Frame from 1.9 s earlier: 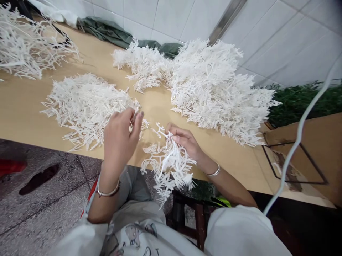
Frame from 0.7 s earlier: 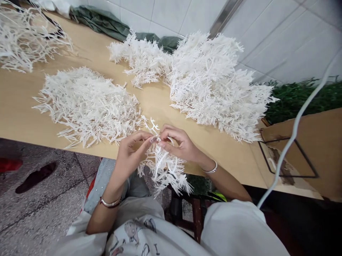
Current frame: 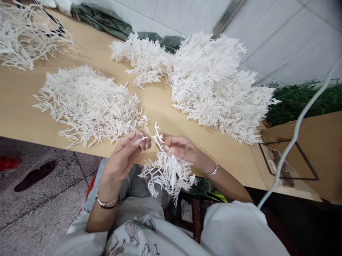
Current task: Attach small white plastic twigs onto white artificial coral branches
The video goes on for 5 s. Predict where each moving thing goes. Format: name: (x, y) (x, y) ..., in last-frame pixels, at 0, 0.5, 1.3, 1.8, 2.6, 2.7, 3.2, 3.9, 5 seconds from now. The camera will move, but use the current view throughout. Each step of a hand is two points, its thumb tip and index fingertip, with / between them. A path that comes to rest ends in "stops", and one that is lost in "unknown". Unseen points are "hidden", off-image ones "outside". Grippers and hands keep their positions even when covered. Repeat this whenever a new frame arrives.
white artificial coral branch: (167, 169) (166, 161) (167, 165) (166, 169) (174, 177) (175, 178) (175, 178) (178, 162) (178, 179)
left hand: (144, 135)/(142, 147) (113, 99)/(106, 95) (164, 140)/(163, 155) (159, 143)/(163, 152) (167, 148)/(161, 155) (167, 150)/(162, 157) (171, 157)/(156, 173) (117, 102)/(122, 100) unknown
right hand: (168, 149)/(170, 155) (169, 131)/(172, 134) (165, 135)/(164, 140) (165, 149)/(158, 150) (172, 154)/(174, 162) (175, 156)/(177, 163) (184, 158)/(185, 165) (179, 137)/(172, 136) (184, 156)/(183, 164)

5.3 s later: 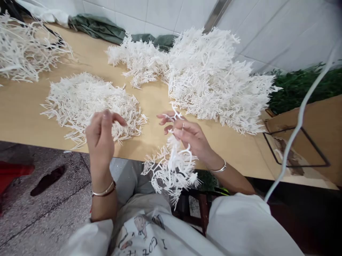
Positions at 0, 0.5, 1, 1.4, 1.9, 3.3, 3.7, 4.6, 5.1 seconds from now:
white artificial coral branch: (172, 162) (196, 157) (188, 176) (168, 176) (160, 170) (154, 161) (153, 158) (148, 167) (154, 178)
left hand: (104, 110)/(123, 123) (102, 89)/(91, 74) (186, 147)/(191, 143) (174, 138)/(165, 152) (147, 131)/(145, 148) (117, 112)/(113, 136) (124, 98)/(107, 95) (152, 132)/(145, 148) (153, 138)/(147, 153)
right hand: (174, 131)/(177, 142) (211, 112)/(210, 126) (201, 122)/(182, 131) (202, 129)/(200, 117) (151, 134)/(157, 140) (158, 134)/(170, 144) (157, 131)/(169, 142) (150, 140)/(159, 153) (155, 154)/(168, 169)

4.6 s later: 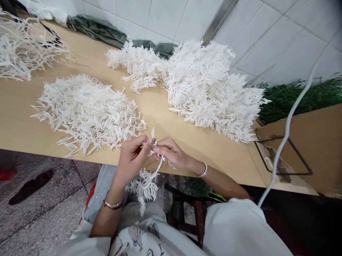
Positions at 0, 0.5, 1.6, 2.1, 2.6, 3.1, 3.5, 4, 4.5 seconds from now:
white artificial coral branch: (149, 178) (156, 191) (162, 172) (161, 177) (160, 182) (159, 181) (153, 181) (173, 181) (180, 175)
left hand: (154, 141)/(146, 156) (156, 148)/(148, 162) (117, 100)/(107, 108) (149, 133)/(152, 127) (143, 141)/(145, 146) (125, 110)/(114, 99) (142, 138)/(146, 138) (168, 180)/(169, 168) (172, 157)/(172, 170)
right hand: (151, 149)/(160, 162) (158, 165)/(170, 180) (163, 144)/(174, 154) (164, 151)/(176, 159) (161, 162)/(175, 166) (153, 150)/(164, 160) (155, 147)/(158, 155) (185, 136)/(181, 144) (199, 129)/(204, 127)

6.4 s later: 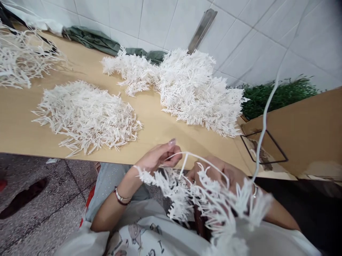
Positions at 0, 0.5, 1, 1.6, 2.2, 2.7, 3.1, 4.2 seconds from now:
white artificial coral branch: (199, 193) (188, 176) (185, 176) (162, 162) (160, 171) (159, 168) (158, 167) (159, 163)
left hand: (179, 139)/(173, 163) (177, 160)/(187, 150) (187, 169)/(184, 164) (164, 147)/(162, 147) (147, 143)/(155, 140) (150, 138)/(159, 147) (151, 141)/(149, 155) (126, 128)/(126, 142)

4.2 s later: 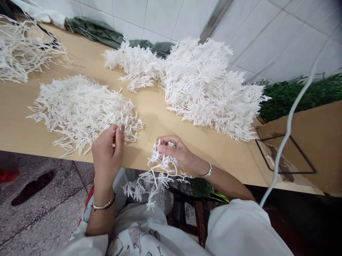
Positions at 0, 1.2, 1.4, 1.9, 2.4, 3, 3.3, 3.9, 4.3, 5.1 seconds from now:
white artificial coral branch: (157, 172) (158, 177) (157, 179) (164, 181) (166, 185) (156, 174) (155, 171) (157, 165) (149, 168) (148, 159)
small white plastic twig: hidden hidden hidden (150, 164) (140, 158) hidden hidden hidden hidden hidden
left hand: (122, 129)/(123, 144) (156, 142)/(153, 155) (153, 141)/(147, 158) (157, 148)/(149, 163) (153, 147)/(139, 164) (108, 91)/(98, 114) (110, 98)/(108, 104) (152, 159)/(150, 138) (146, 155)/(149, 137) (139, 143)/(142, 142)
right hand: (157, 149)/(161, 155) (154, 149)/(157, 154) (151, 148)/(153, 154) (160, 166)/(169, 173) (170, 166)/(179, 169) (166, 140)/(163, 148) (167, 134)/(154, 137) (159, 149)/(146, 134) (150, 149)/(140, 134) (150, 141)/(142, 141)

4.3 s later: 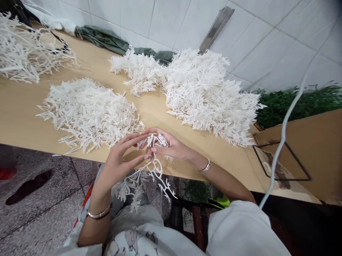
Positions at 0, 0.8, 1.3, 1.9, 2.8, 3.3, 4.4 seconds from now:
white artificial coral branch: (150, 166) (149, 159) (150, 158) (153, 156) (153, 154) (157, 164) (168, 151)
left hand: (147, 154)/(151, 137) (141, 142)/(144, 142) (143, 144)/(148, 142) (149, 149)/(146, 158) (147, 148)/(143, 161) (148, 145)/(136, 166) (156, 138)/(151, 138)
right hand: (151, 149)/(142, 134) (151, 141)/(144, 141) (150, 145)/(146, 150) (146, 155)/(153, 151) (147, 151)/(148, 159) (154, 162)/(162, 170) (158, 136)/(165, 147)

